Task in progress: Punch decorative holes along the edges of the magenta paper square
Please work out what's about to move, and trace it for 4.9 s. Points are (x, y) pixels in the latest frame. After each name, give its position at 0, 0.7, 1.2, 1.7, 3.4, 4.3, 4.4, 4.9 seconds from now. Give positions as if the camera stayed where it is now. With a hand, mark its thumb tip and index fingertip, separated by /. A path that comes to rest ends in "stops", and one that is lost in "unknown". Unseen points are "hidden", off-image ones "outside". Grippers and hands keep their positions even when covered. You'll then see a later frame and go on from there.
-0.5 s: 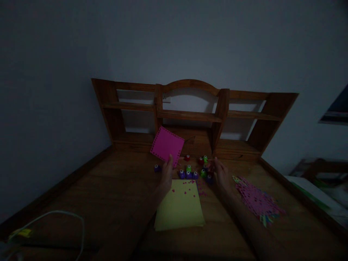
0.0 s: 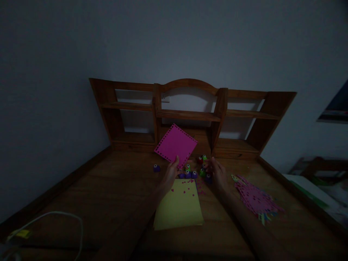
magenta paper square: (176, 146) (185, 149) (189, 152) (183, 148) (155, 141) (179, 141) stops
red craft punch: hidden hidden hidden hidden (184, 152) (190, 166) stops
left hand: (179, 156)/(187, 158) (185, 160)/(190, 164) (186, 160)/(192, 168) (181, 158)/(185, 162) (162, 150)/(162, 156) (177, 154)/(178, 156) (180, 156)/(180, 157) (180, 157)/(181, 159)
right hand: (214, 159)/(206, 163) (212, 160)/(205, 165) (212, 160)/(205, 168) (211, 160)/(204, 167) (184, 154)/(184, 151) (192, 170)/(190, 163) (193, 168)/(190, 163) (195, 167)/(193, 167)

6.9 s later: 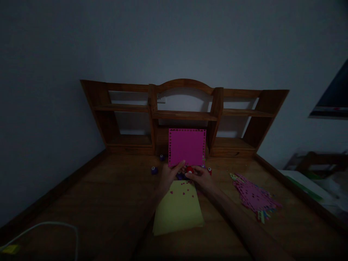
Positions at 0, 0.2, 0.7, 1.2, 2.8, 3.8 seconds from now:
magenta paper square: (187, 147) (187, 148) (188, 148) (187, 150) (184, 155) (182, 156)
left hand: (184, 162)/(184, 166) (184, 163)/(184, 166) (184, 163)/(184, 165) (187, 166)/(187, 167) (188, 170)/(189, 178) (190, 169)/(190, 177)
right hand: (187, 175)/(186, 171) (187, 175)/(186, 172) (189, 173)/(187, 168) (194, 165)/(194, 172) unknown

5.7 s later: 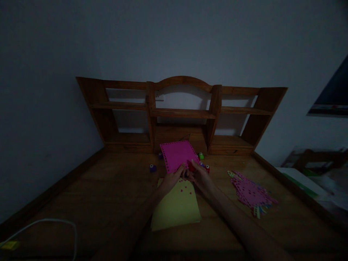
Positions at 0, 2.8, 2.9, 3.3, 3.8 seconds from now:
magenta paper square: hidden (174, 161) (174, 161) (167, 156) (161, 150)
red craft punch: (191, 167) (184, 173) (184, 173) (187, 172) (188, 172)
right hand: (192, 162)/(188, 165) (186, 167)/(181, 172) (187, 166)/(182, 173) (189, 164)/(185, 169) (190, 164)/(188, 174)

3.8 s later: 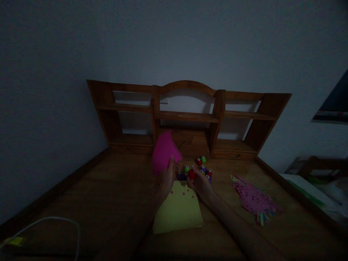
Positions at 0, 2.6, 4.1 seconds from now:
red craft punch: (191, 175) hidden (193, 167)

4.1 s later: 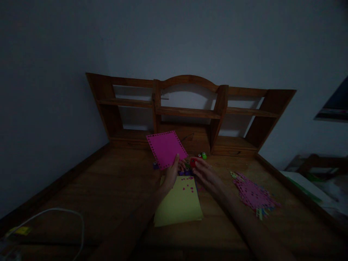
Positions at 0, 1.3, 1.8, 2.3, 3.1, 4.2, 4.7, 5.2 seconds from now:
magenta paper square: (166, 149) (165, 146) (164, 147) (165, 148) (177, 149) (173, 145) stops
red craft punch: (194, 163) (180, 181) stops
purple craft punch: hidden hidden hidden (187, 172) hidden (197, 161) (193, 164) (190, 164)
left hand: (178, 154)/(184, 165) (175, 153)/(181, 164) (173, 152)/(183, 164) (174, 154)/(178, 166) (188, 159)/(186, 160) (175, 151)/(186, 165) unknown
right hand: (196, 164)/(194, 159) (181, 186)/(180, 178) (183, 179)/(181, 179) (199, 163)/(196, 168) (190, 174)/(186, 169) (197, 162)/(199, 158) (191, 170)/(192, 161) (190, 170)/(191, 161)

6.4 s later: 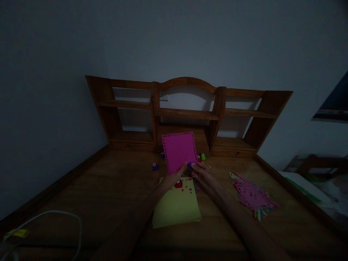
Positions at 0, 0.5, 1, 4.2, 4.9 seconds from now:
magenta paper square: (179, 152) (180, 152) (180, 153) hidden (166, 147)
purple craft punch: (191, 167) (191, 168) (191, 169) (188, 171) (185, 180)
right hand: (192, 167)/(191, 165) (192, 166)/(190, 166) (193, 166)/(192, 167) (188, 171)/(187, 169) (185, 174)/(185, 176)

